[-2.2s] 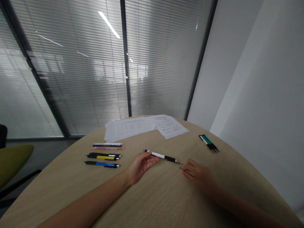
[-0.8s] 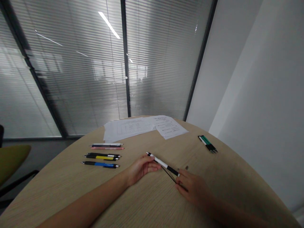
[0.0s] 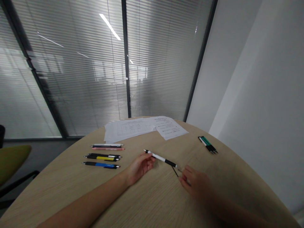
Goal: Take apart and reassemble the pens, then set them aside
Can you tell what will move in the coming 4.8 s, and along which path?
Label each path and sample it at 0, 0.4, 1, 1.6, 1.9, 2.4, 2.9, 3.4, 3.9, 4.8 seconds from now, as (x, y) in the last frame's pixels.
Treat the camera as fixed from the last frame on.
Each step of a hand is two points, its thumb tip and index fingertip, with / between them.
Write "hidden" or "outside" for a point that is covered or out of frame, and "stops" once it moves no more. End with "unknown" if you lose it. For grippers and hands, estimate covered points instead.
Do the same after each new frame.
white pen barrel: (159, 158) (153, 154) (154, 155) (152, 155) (152, 153) (153, 154) (163, 165) (161, 162) (153, 155) (153, 156)
black rubber pen grip: (171, 163) (163, 162) (164, 158) (161, 161) (161, 159) (162, 161) (173, 176) (174, 174) (176, 172) (177, 175)
left hand: (152, 155)/(152, 156) (148, 151)/(147, 152) (148, 153)/(145, 151) (147, 152)/(146, 151) (147, 151)/(146, 150) (148, 152)/(146, 151) (159, 159)/(157, 160) (154, 154)/(152, 155) (148, 148)/(146, 148) (151, 150)/(151, 148)
right hand: (182, 177)/(184, 182) (189, 165)/(188, 166) (188, 166)/(185, 168) (181, 184)/(180, 186) (183, 180)/(181, 181) (183, 178)/(181, 181) (179, 182)/(175, 180) (180, 179)/(178, 180) (182, 177)/(181, 177) (184, 177)/(180, 176)

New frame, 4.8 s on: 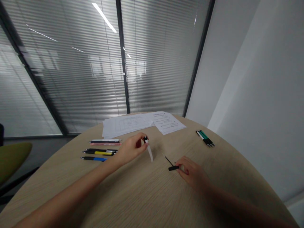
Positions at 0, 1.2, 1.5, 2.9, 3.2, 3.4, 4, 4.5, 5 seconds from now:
white pen barrel: (149, 150) (163, 150) (164, 151) (162, 181) (159, 175) (160, 175) (162, 166) (161, 164) (163, 168)
black rubber pen grip: (173, 168) (180, 155) (181, 154) (170, 175) (166, 167) (167, 168) (170, 164) (169, 166) (172, 169)
small white plastic pen insert: hidden (152, 159) (152, 159) (152, 159) (152, 159) (157, 157) (178, 151) (179, 165) (178, 170)
left hand: (148, 144)/(147, 142) (150, 146)/(146, 148) (152, 147)/(146, 149) (165, 183)/(169, 179) (162, 177)/(165, 175) (162, 177)/(166, 176) (160, 170)/(164, 169) (156, 165)/(162, 163) (158, 169)/(163, 167)
right hand: (180, 169)/(177, 168) (186, 159)/(186, 161) (186, 157)/(186, 159) (164, 165)/(159, 158) (154, 160)/(151, 156) (153, 160)/(152, 160) (179, 152)/(174, 151) (181, 168)/(180, 168) (180, 172)/(180, 174)

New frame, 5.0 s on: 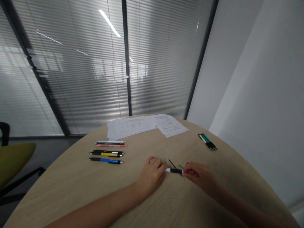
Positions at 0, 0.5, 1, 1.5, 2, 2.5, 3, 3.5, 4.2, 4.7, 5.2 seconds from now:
white pen barrel: (168, 170) (167, 168) (168, 171) (168, 171) (162, 162) (153, 152) (153, 153) (155, 155) (164, 163) (161, 160) (160, 159)
black rubber pen grip: (176, 171) (176, 168) (178, 170) (178, 169) (170, 160) (160, 152) (160, 154) (162, 157) (173, 164) (170, 160) (169, 160)
thin black ink refill: (174, 167) (174, 167) (174, 167) (174, 167) (174, 167) (177, 168) (180, 169) (181, 165) (182, 165) (178, 161) (176, 161)
small metal spring: (181, 167) (181, 167) (181, 167) (181, 167) (181, 167) (181, 167) (181, 167) hidden hidden (180, 168) (183, 177)
left hand: (163, 171)/(168, 169) (164, 171)/(168, 168) (166, 172)/(170, 169) (166, 172)/(170, 170) (162, 164)/(166, 162) (148, 154)/(154, 152) (148, 154)/(154, 153) (150, 156)/(155, 155) (161, 164)/(164, 162) (159, 162)/(163, 161) (156, 161)/(160, 160)
right hand: (184, 174)/(184, 176) (185, 170)/(182, 172) (185, 170)/(181, 172) (184, 171)/(180, 170) (184, 172)/(179, 169) unknown

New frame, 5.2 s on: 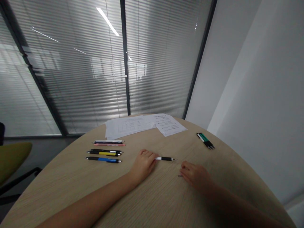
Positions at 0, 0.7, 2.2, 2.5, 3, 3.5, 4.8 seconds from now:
white pen barrel: (158, 158) (158, 158) (162, 164) (163, 165) (164, 166) (159, 158) (162, 162)
black rubber pen grip: (167, 159) (166, 159) (170, 165) (171, 166) (173, 167) (168, 157) (171, 161)
thin black ink refill: (174, 160) (175, 159) (179, 166) (180, 167) (181, 168) (176, 157) (180, 161)
small metal spring: (181, 176) (179, 182) (182, 166) (181, 168) (182, 168) (176, 157) (180, 161)
left hand: (154, 160)/(158, 159) (155, 160)/(158, 159) (158, 164)/(161, 163) (159, 164)/(162, 164) (161, 166)/(164, 165) (157, 160)/(160, 159) (160, 164)/(162, 162)
right hand: (184, 173)/(184, 176) (185, 180)/(183, 182) (187, 167)/(186, 170) (186, 168)/(183, 170) (182, 172)/(179, 168) (189, 164)/(184, 159) (184, 164)/(183, 162)

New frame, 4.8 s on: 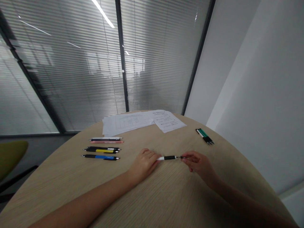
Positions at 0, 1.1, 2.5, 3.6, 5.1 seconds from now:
white pen barrel: (161, 158) (163, 163) (162, 161) (165, 166) (164, 164)
black rubber pen grip: (170, 158) (172, 163) (171, 160) (172, 166) (173, 165)
metal cone pen tip: (182, 157) (181, 162) (181, 159) (181, 166) (181, 166)
left hand: (158, 161)/(161, 159) (160, 164)/(163, 162) (158, 162)/(161, 161) (160, 167)/(165, 165) (160, 165)/(164, 163)
right hand: (183, 160)/(182, 158) (181, 165)/(179, 163) (180, 162)/(179, 159) (180, 163)/(184, 174) (181, 166)/(181, 169)

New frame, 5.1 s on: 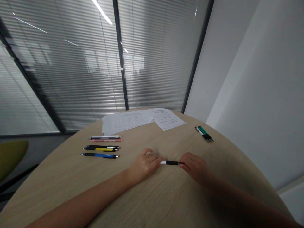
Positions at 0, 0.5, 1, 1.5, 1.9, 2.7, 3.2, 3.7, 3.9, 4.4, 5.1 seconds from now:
white pen barrel: (163, 162) (164, 163) (165, 164) (176, 186) (176, 189) (192, 146) (199, 147) (205, 150) stops
black rubber pen grip: (172, 163) (172, 163) (173, 165) (187, 191) (194, 201) (202, 166) (200, 166) stops
metal cone pen tip: (181, 163) (181, 164) (181, 166) (198, 197) (205, 208) (205, 173) (201, 175) (196, 174) stops
left hand: (159, 163)/(163, 160) (159, 163)/(163, 160) (158, 164)/(164, 162) (169, 182)/(173, 180) (173, 186)/(174, 180) (162, 170)/(160, 153) stops
right hand: (180, 163)/(181, 167) (180, 165)/(180, 166) (177, 164)/(184, 175) (176, 178)/(175, 188) (180, 196)/(172, 188) (194, 150)/(188, 143) (201, 138)/(199, 149) (205, 138)/(210, 155) stops

